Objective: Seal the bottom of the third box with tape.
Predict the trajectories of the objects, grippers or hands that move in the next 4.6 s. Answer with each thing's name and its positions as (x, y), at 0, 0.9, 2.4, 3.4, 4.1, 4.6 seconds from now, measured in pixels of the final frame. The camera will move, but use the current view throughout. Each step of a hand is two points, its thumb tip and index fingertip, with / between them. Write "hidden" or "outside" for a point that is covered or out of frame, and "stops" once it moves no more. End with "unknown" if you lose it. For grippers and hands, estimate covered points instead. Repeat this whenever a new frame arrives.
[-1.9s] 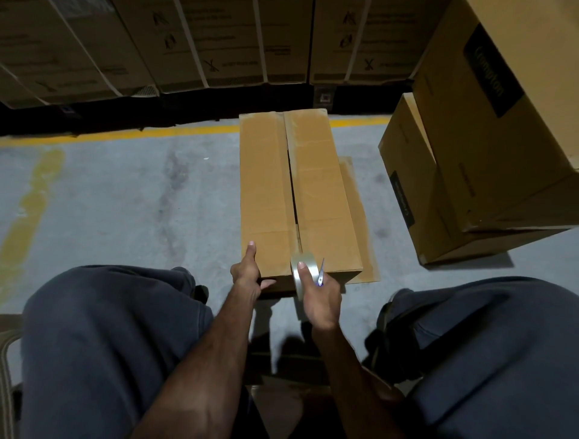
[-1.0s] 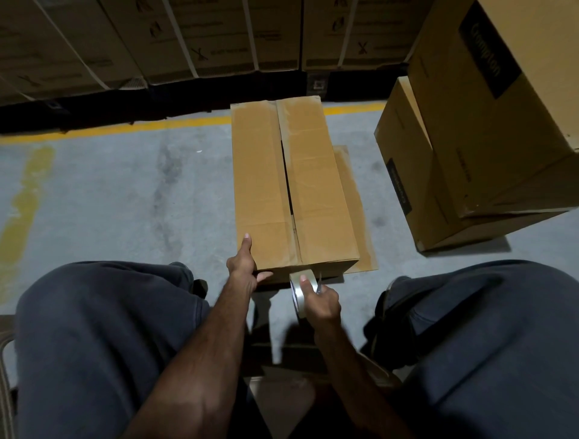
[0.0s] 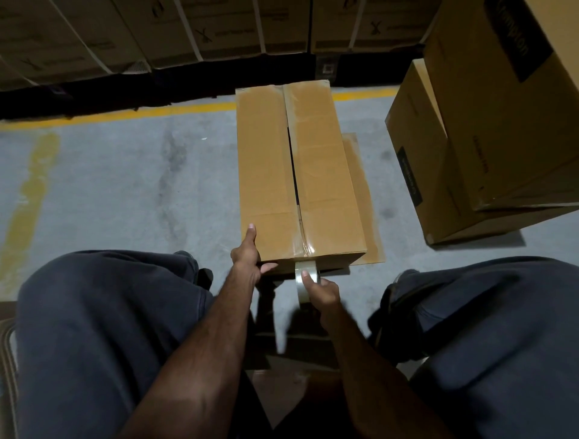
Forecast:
plain brown cardboard box: (295, 172) (296, 172) (287, 145) stops
roll of clear tape: (306, 281) (299, 279) (299, 279) (296, 249) (296, 245) (298, 266)
blue-handled scissors: (341, 269) (369, 253) (301, 266) (338, 246) (326, 228) (324, 229)
left hand: (258, 224)/(258, 243) (266, 242)/(272, 258) (278, 240)/(274, 248) (292, 243)/(269, 237) (302, 238)/(284, 226) (302, 240)/(297, 243)
right hand: (301, 273)/(303, 288) (352, 245)/(363, 246) (302, 276)/(326, 258) (346, 256)/(362, 255) (326, 236)/(340, 232) (323, 237)/(338, 231)

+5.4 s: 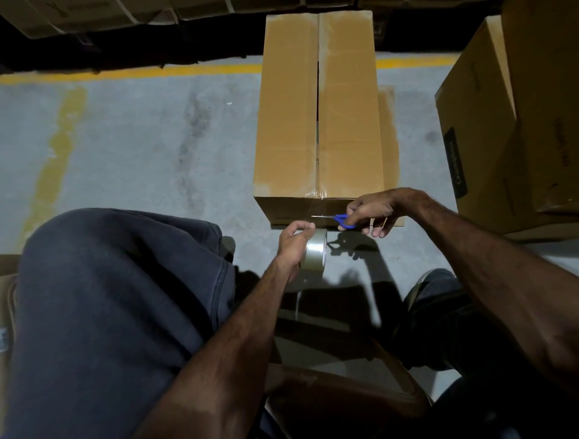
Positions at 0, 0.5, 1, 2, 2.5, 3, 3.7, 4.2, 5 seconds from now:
roll of clear tape: (313, 250) (315, 252) (315, 252) (271, 222) (249, 146) (254, 136) (257, 131) (266, 134) (274, 131)
blue-handled scissors: (339, 219) (339, 219) (341, 221) (362, 204) (350, 160) (353, 166) stops
left hand: (316, 226)/(315, 229) (316, 226)/(315, 229) (316, 228)/(316, 229) (279, 193)/(279, 195) (269, 113)/(265, 114) (276, 101)/(269, 100) (278, 96)/(273, 96) (286, 97)/(281, 97) (296, 95)/(290, 96)
right hand: (342, 228)/(355, 224) (343, 229)/(354, 227) (349, 228)/(356, 231) (361, 219)/(373, 221) (349, 171)/(367, 166) (310, 197)/(307, 193) (318, 198)/(318, 176) (312, 207)/(319, 190) (304, 199)/(315, 196)

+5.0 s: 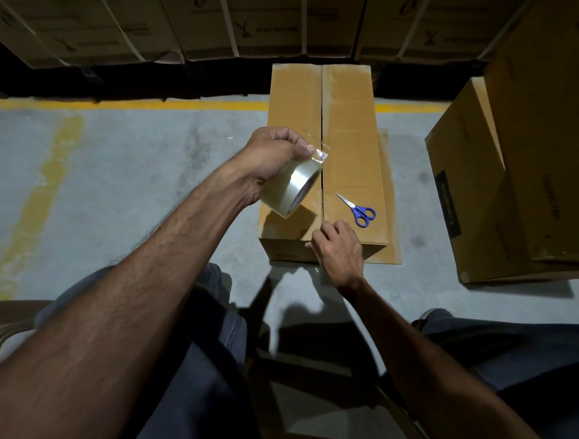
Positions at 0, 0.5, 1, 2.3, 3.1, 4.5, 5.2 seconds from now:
plain brown cardboard box: (324, 159) (324, 159) (324, 159) (324, 159) (324, 159) (324, 160) (340, 197)
roll of clear tape: (291, 186) (291, 179) (292, 149) (274, 86) (274, 82) (264, 103) (296, 128)
left hand: (313, 153)/(308, 154) (311, 145)/(306, 145) (310, 111)/(305, 112) (279, 50)/(277, 54) (284, 39)/(278, 45) (273, 62)/(271, 65) (314, 91)/(310, 96)
right hand: (309, 242)/(320, 238) (332, 253)/(331, 236) (306, 202)/(318, 181) (301, 78)/(316, 64) (304, 165)/(321, 148) (238, 229)/(245, 218) (337, 313)/(334, 306)

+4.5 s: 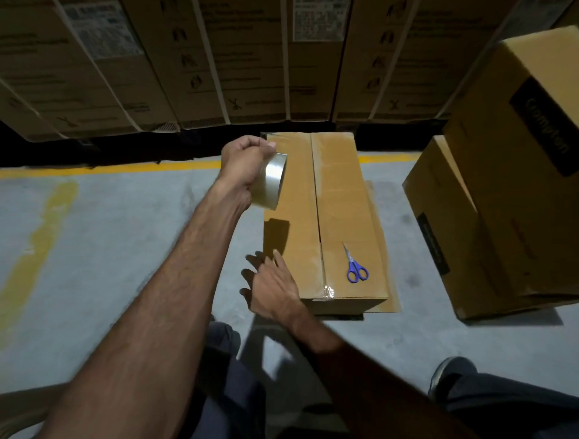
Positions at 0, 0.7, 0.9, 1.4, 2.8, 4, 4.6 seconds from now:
plain brown cardboard box: (319, 217) (335, 249) (341, 259) (345, 270) (309, 235) (269, 272) (263, 273)
roll of clear tape: (269, 180) (298, 198) (319, 208) (349, 215) (335, 203) (343, 219) (390, 249)
left hand: (276, 147)/(275, 150) (311, 167)/(309, 172) (332, 178)/(331, 184) (364, 188)/(361, 190) (345, 173)/(342, 176) (358, 189)/(355, 194) (386, 210)/(384, 214)
right hand: (244, 290)/(249, 277) (347, 368)/(343, 359) (372, 375)/(363, 371) (462, 288)/(456, 288) (399, 195)/(395, 185) (375, 232)/(374, 222) (394, 256)/(381, 254)

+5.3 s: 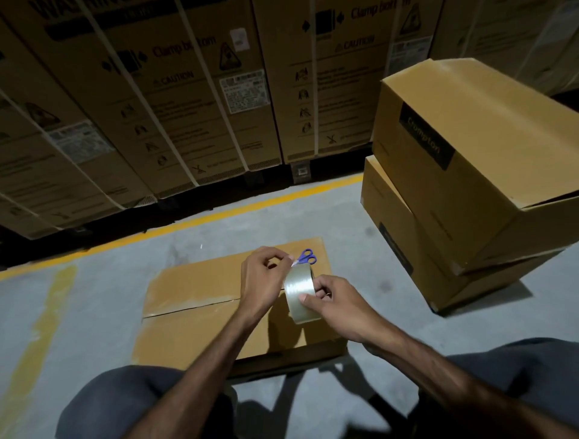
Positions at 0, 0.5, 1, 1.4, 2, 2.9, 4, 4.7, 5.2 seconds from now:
roll of clear tape: (302, 293) (307, 291) (303, 290) (314, 275) (316, 277) (337, 256) (333, 250) stops
left hand: (290, 254)/(292, 261) (297, 257)/(297, 256) (299, 252)/(290, 244) (314, 244)/(300, 233) (311, 244)/(300, 224) (320, 224)/(318, 209) (319, 237)/(316, 229) (318, 231)/(315, 242) (307, 241)/(317, 239)
right hand: (300, 294)/(306, 301) (304, 289)/(312, 296) (303, 285)/(308, 293) (314, 268)/(316, 271) (317, 270)/(319, 272) (330, 241)/(339, 255) (326, 238)/(331, 251) (326, 235)/(329, 253) (330, 233)/(329, 249)

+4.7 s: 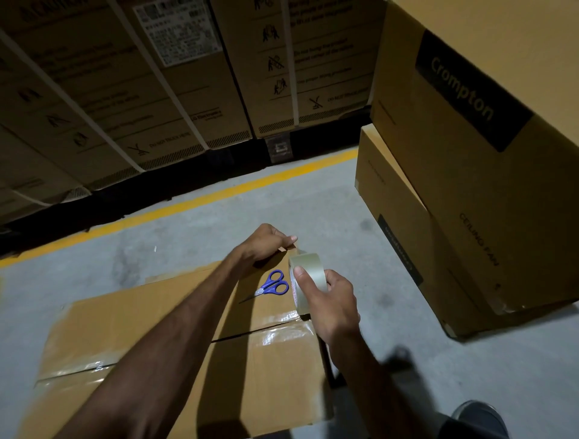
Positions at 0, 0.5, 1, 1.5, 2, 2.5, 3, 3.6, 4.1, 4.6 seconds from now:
roll of clear tape: (308, 282) (310, 284) (307, 286) (321, 361) (336, 435) outside outside outside outside outside
left hand: (294, 239)/(289, 255) (276, 255)/(291, 252) (270, 261)/(287, 254) (278, 255)/(289, 251) (279, 255)/(289, 249) (280, 254)/(288, 250) (279, 253)/(287, 248) (281, 255)/(284, 249) (288, 379)/(290, 367) (253, 374)/(255, 356)
right hand: (297, 262)/(303, 287) (300, 264)/(303, 281) (303, 271)/(312, 290) (310, 335)/(324, 357) (322, 402)/(335, 431) (330, 433)/outside (334, 435)/outside (332, 429)/outside (332, 424)/(352, 438) (320, 348)/(328, 345)

